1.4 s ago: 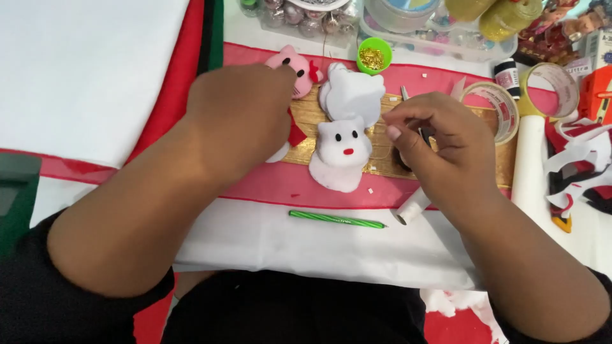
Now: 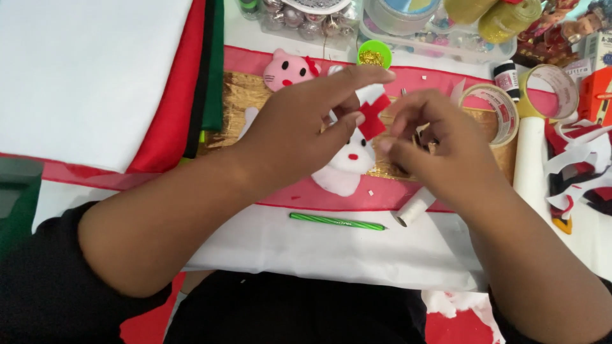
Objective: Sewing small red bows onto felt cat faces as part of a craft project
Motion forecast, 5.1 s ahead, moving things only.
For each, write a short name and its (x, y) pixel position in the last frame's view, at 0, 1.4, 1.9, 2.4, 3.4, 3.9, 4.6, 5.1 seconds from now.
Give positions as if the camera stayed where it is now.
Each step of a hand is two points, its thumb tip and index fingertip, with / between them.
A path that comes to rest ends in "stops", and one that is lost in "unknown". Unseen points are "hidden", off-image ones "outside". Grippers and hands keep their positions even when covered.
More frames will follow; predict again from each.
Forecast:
small red felt bow: (371, 125) (365, 137) (368, 135) (369, 139) (380, 108) stops
red felt rectangle: (380, 104) (344, 97) (344, 97) (344, 97) (358, 102) (386, 114) stops
left hand: (352, 118)/(386, 81) (342, 173)/(341, 140) (332, 164)/(345, 137) (331, 160)/(345, 136) (344, 103)/(336, 106) (372, 121)/(371, 121) (377, 134)/(374, 140) (373, 124)/(375, 131)
right hand: (384, 143)/(389, 122) (375, 136)/(373, 137) (375, 138)/(377, 139) (377, 138)/(375, 136) (387, 116)/(385, 107) (396, 113)/(398, 121) (394, 128)/(397, 134) (392, 125)/(388, 130)

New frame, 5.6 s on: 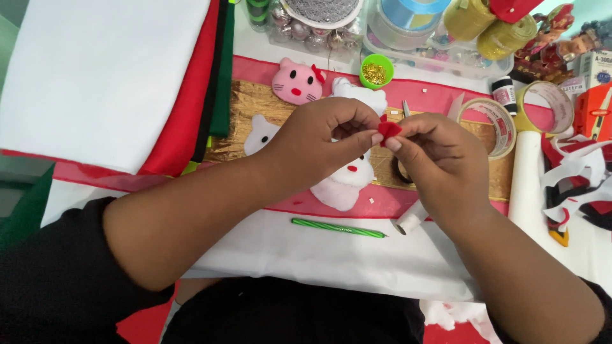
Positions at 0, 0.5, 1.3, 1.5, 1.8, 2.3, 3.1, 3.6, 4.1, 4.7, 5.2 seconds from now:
left hand: (377, 136)/(378, 140) (376, 137)/(376, 142) (379, 138)/(377, 144) (377, 140)/(379, 145) (372, 148)/(374, 153) (381, 144)/(382, 145) (374, 148)/(374, 151) (372, 151)/(369, 153) (370, 155)/(368, 156) (374, 139)/(373, 146) (376, 139)/(373, 142)
right hand: (392, 139)/(396, 139) (391, 140)/(392, 139) (390, 141)/(392, 138) (394, 138)/(395, 143) (394, 143)/(398, 149) (391, 143)/(394, 144) (393, 147)/(388, 148) (389, 147)/(388, 151) (392, 154)/(391, 156) (386, 143)/(385, 142) (386, 144)/(385, 145)

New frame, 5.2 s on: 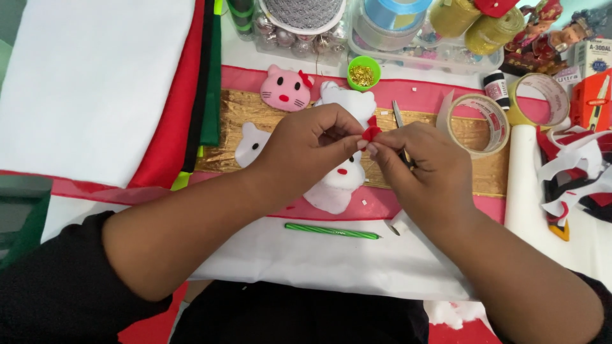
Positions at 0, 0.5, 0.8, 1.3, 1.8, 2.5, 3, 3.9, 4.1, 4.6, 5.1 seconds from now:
white stuffed felt cat face: (342, 173) (342, 173) (342, 173) (340, 164) (351, 163) (332, 171) (317, 195) stops
small red felt bow: (372, 121) (372, 121) (372, 121) (372, 121) (372, 121) (372, 121) (378, 117) (385, 111) (379, 117) (360, 134) (366, 132)
red felt rectangle: (370, 135) (368, 151) (373, 145) (379, 149) (376, 147) (393, 124) (311, 183) (306, 187) (306, 183) (280, 161) (252, 138)
left hand: (364, 142)/(361, 144) (366, 157)/(357, 154) (340, 133)/(318, 141) (344, 163)/(328, 152) (357, 163)/(335, 148) (330, 158)/(330, 145) (332, 144)/(355, 141) (297, 182)/(308, 175) (300, 171)/(310, 175) (278, 118)/(289, 115) (374, 148)/(361, 151)
right hand: (374, 146)/(374, 146) (377, 156)/(376, 163) (390, 152)/(383, 149) (404, 159)/(391, 165) (392, 156)/(388, 162) (410, 135)/(402, 137) (367, 152)/(356, 151) (398, 121)/(394, 110) (390, 126)/(385, 116) (374, 142)/(371, 141) (378, 138)/(384, 141)

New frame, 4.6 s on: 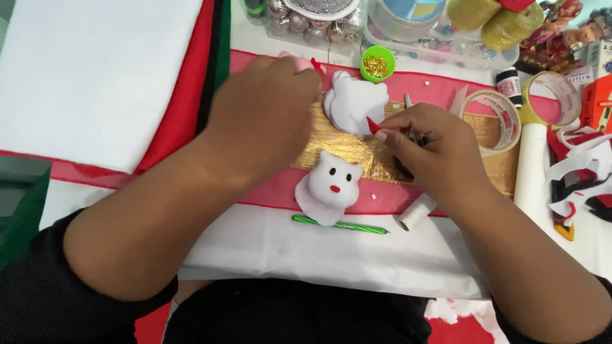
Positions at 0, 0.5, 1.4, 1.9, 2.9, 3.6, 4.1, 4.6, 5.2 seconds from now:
small red felt bow: (373, 125) (385, 122) (383, 131) (383, 137) (379, 130) (386, 133) (379, 133) (378, 134) (384, 124)
red felt rectangle: (291, 149) (263, 125) stops
left hand: (289, 105)/(300, 103) (393, 139)/(378, 142) (380, 141)/(378, 137) (372, 146)/(371, 147) (372, 135)/(376, 139) (380, 138)/(382, 134) (378, 126)/(380, 119) (368, 134)/(380, 120) (381, 132)/(375, 137)
right hand: (387, 135)/(383, 133) (395, 130)/(400, 132) (396, 134)/(395, 139) (395, 140)/(392, 144) (384, 136)/(383, 143) (395, 143)/(396, 141) (386, 140)/(386, 126) (385, 137)/(386, 134) (391, 137)/(391, 136)

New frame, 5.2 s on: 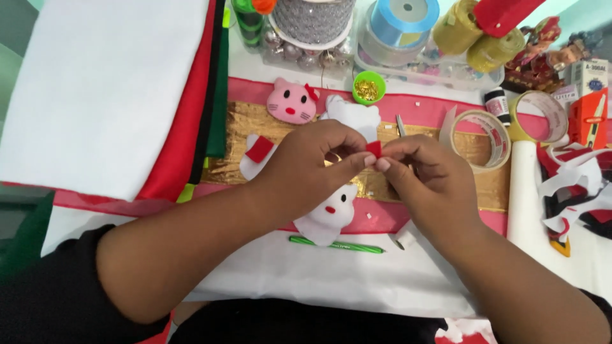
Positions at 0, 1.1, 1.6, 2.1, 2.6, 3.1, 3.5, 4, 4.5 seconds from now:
small red felt bow: (374, 149) (375, 161) (374, 160) (371, 156) (372, 159) (373, 161) (381, 165) (381, 166) (385, 160)
left hand: (371, 158)/(365, 162) (366, 173)/(369, 171) (365, 169)/(367, 169) (361, 162)/(360, 166) (362, 164)/(358, 172) (365, 165)/(356, 174) (369, 168)/(374, 171) (374, 169)/(378, 166) (381, 173)/(382, 174)
right hand: (381, 160)/(382, 160) (386, 167)/(384, 169) (387, 166)/(384, 168) (379, 165)/(378, 163) (383, 165)/(384, 171) (386, 168)/(381, 169) (392, 167)/(391, 173) (391, 170)/(391, 178) (396, 166)/(395, 173)

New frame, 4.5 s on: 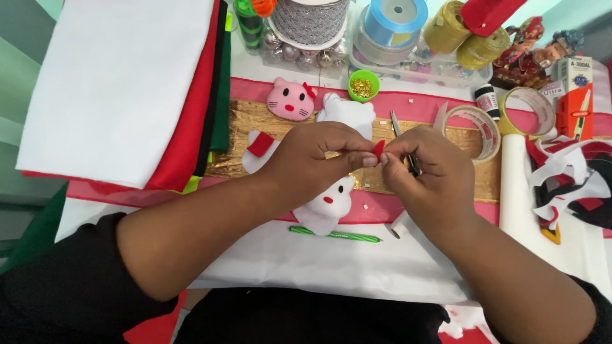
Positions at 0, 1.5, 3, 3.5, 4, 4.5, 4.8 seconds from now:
small red felt bow: (379, 149) (376, 152) hidden (366, 158) (363, 160) (357, 152) (360, 157)
left hand: (375, 160)/(377, 161) (371, 159)/(371, 152) (353, 162)/(353, 163) (353, 162)/(359, 162) (351, 161)/(354, 164) (349, 159)/(353, 159) (352, 165)/(353, 162)
right hand: (390, 155)/(389, 161) (377, 168)/(379, 167) (364, 164)/(370, 162) (364, 163)/(372, 154) (370, 163)/(368, 151) (376, 160)/(370, 155) (376, 166)/(371, 160)

